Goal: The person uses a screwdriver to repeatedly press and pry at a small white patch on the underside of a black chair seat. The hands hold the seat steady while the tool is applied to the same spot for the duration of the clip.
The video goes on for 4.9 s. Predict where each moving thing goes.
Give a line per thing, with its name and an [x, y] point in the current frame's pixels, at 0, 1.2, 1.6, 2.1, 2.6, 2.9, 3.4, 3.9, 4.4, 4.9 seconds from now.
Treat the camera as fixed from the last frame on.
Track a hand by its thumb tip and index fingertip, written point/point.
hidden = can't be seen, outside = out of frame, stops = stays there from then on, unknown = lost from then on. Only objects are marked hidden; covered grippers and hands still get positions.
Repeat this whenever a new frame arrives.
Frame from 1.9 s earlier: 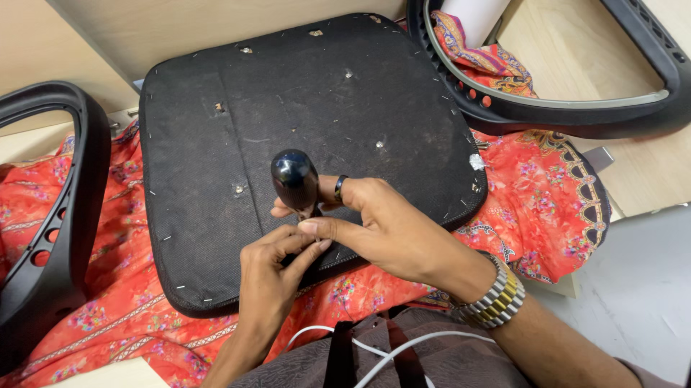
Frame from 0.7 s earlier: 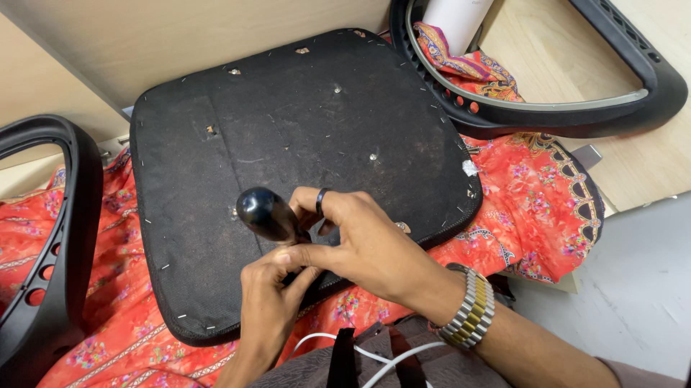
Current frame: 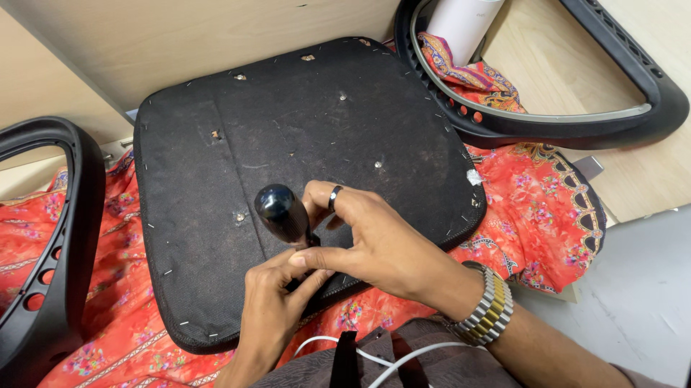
black-handled screwdriver: [287, 221] [296, 211] [294, 226] [282, 217] [279, 236] [274, 221] [282, 226] [285, 224] [276, 235] [297, 212]
left hand: [326, 271]/[322, 260] [321, 273]/[322, 258] [322, 274]/[319, 264] [323, 272]/[322, 257] [315, 278]/[310, 270] [321, 271]/[320, 260] [320, 276]/[314, 269] [323, 274]/[319, 263] [316, 277]/[307, 271] [323, 275]/[323, 260]
right hand: [293, 263]/[307, 227] [308, 253]/[307, 235] [294, 267]/[300, 228] [302, 253]/[298, 222] [287, 276]/[304, 237] [295, 256]/[284, 217] [284, 265]/[304, 227] [289, 255]/[285, 231] [281, 272]/[292, 228] [293, 253]/[294, 227]

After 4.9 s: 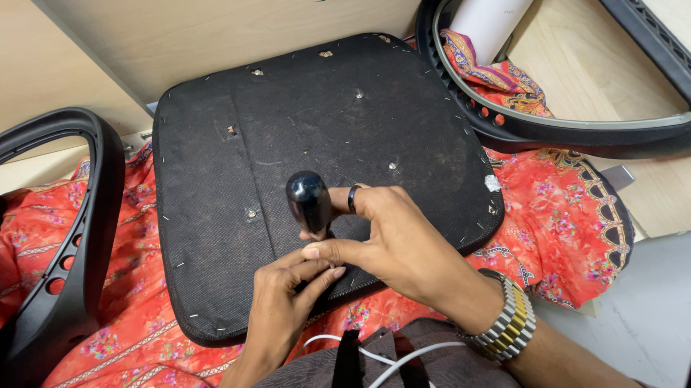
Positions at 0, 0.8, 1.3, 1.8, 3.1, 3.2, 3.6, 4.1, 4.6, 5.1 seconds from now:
black-handled screwdriver: [312, 211] [327, 217] [311, 222] [293, 237] [292, 234] [296, 230] [281, 221] [298, 248] [294, 226] [304, 223]
left hand: [335, 274]/[335, 259] [333, 273]/[335, 264] [336, 275]/[334, 264] [328, 278]/[321, 265] [328, 277]/[317, 271] [330, 277]/[319, 272] [333, 276]/[331, 266] [329, 278]/[329, 266] [334, 273]/[330, 261] [335, 269]/[332, 258]
right hand: [307, 253]/[308, 226] [316, 254]/[306, 223] [310, 260]/[304, 239] [299, 281]/[324, 245] [302, 273]/[324, 240] [293, 269]/[317, 234] [314, 255]/[296, 214] [307, 282]/[321, 239] [316, 264]/[309, 228] [317, 258]/[307, 228]

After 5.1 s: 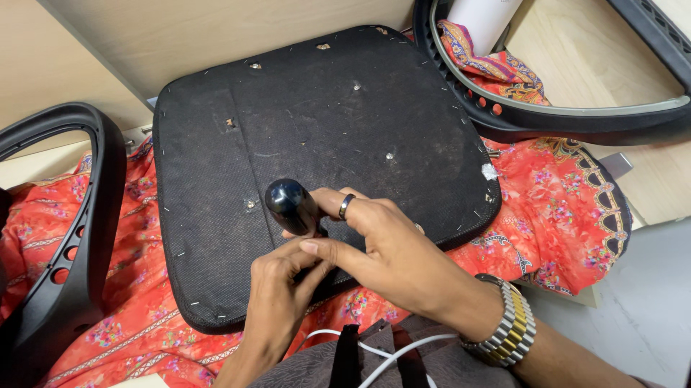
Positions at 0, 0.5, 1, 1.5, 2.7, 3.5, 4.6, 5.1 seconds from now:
black-handled screwdriver: [296, 213] [304, 224] [307, 220] [318, 227] [305, 227] [309, 225] [325, 224] [322, 221]
right hand: [308, 247]/[300, 219] [306, 261]/[323, 226] [311, 254]/[302, 222] [306, 273]/[309, 220] [307, 262]/[314, 225] [298, 259]/[325, 230] [301, 263]/[304, 222] [310, 255]/[326, 234]

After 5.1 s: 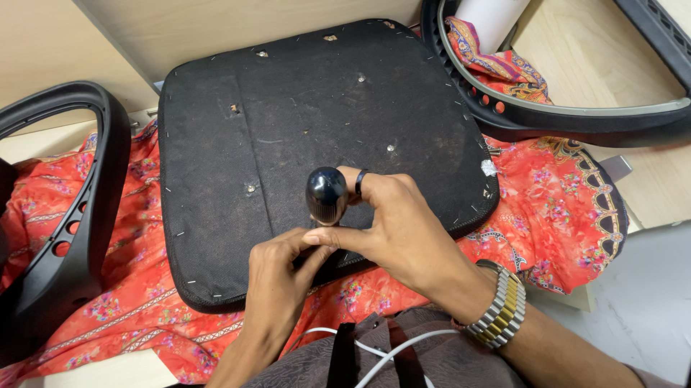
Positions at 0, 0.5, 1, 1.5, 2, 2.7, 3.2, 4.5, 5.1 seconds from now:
black-handled screwdriver: [326, 204] [319, 196] [319, 231] [327, 195] [348, 207] [315, 197] [317, 203] [315, 185] [314, 185]
left hand: [331, 244]/[330, 232] [327, 245]/[326, 234] [319, 254]/[320, 244] [331, 242]/[328, 231] [327, 243]/[329, 231] [332, 247]/[331, 235] stops
right hand: [312, 236]/[329, 217] [316, 227]/[305, 194] [303, 258]/[320, 232] [319, 227]/[320, 206] [311, 235]/[315, 206] [307, 232]/[318, 201] [312, 232]/[306, 212] [303, 222]/[319, 205] [299, 221]/[315, 198]

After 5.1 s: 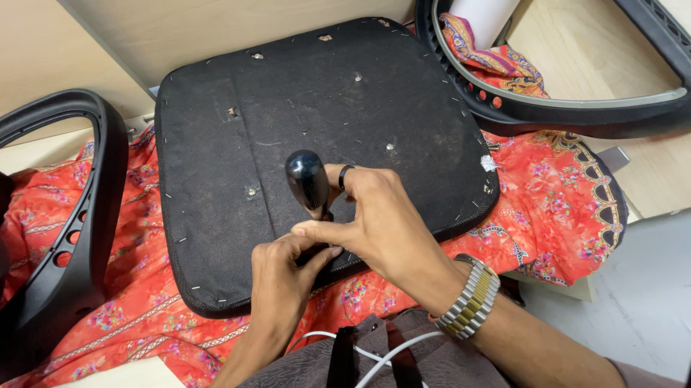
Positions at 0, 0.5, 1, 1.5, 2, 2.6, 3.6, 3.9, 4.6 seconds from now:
black-handled screwdriver: [311, 190] [321, 201] [319, 190] [325, 183] [309, 177] [321, 195] [330, 186] [316, 200] [308, 189]
right hand: [297, 227]/[312, 203] [318, 235]/[297, 209] [307, 233]/[326, 206] [323, 221]/[317, 208] [310, 219]/[307, 174] [316, 235]/[322, 207] [318, 217]/[313, 198] [312, 239]/[321, 212] [313, 226]/[316, 211]

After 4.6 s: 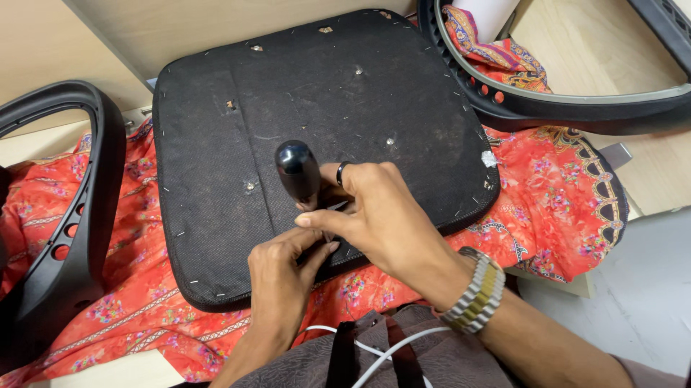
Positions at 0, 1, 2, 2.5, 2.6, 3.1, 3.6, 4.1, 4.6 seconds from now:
black-handled screwdriver: [302, 183] [313, 203] [299, 186] [300, 184] [283, 201] [287, 189] [328, 190] [328, 178] [309, 198]
right hand: [308, 222]/[311, 206] [293, 228]/[313, 210] [293, 220]/[306, 192] [304, 225]/[303, 201] [295, 240]/[320, 218] [295, 220]/[287, 202] [305, 214]/[336, 201] [326, 219]/[309, 205] [295, 221]/[322, 209]

